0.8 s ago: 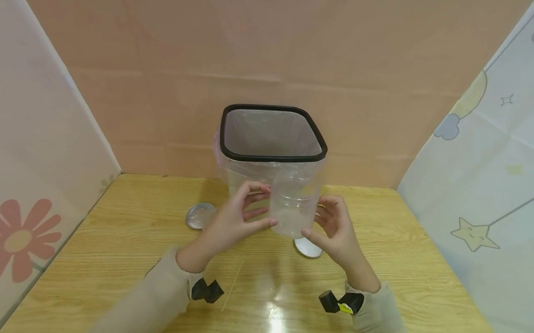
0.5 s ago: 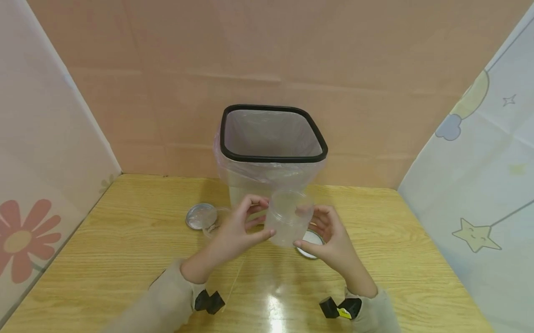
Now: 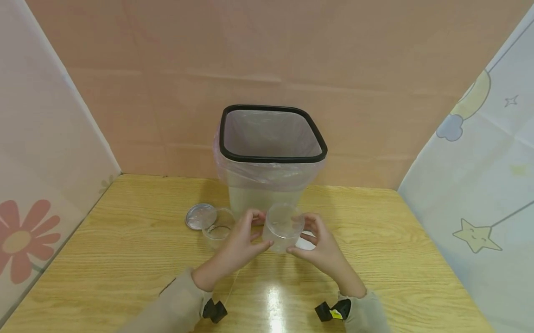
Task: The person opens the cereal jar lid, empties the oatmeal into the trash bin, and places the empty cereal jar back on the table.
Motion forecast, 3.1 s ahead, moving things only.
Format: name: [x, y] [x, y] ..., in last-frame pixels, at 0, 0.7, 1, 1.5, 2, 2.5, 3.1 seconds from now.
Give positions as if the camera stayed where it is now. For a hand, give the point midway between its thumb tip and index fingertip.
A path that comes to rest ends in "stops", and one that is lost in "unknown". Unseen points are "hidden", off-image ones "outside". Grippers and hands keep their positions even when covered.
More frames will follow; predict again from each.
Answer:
left hand: [272, 233] [271, 239] [272, 240] [273, 240] [276, 238] [278, 240] [277, 247]

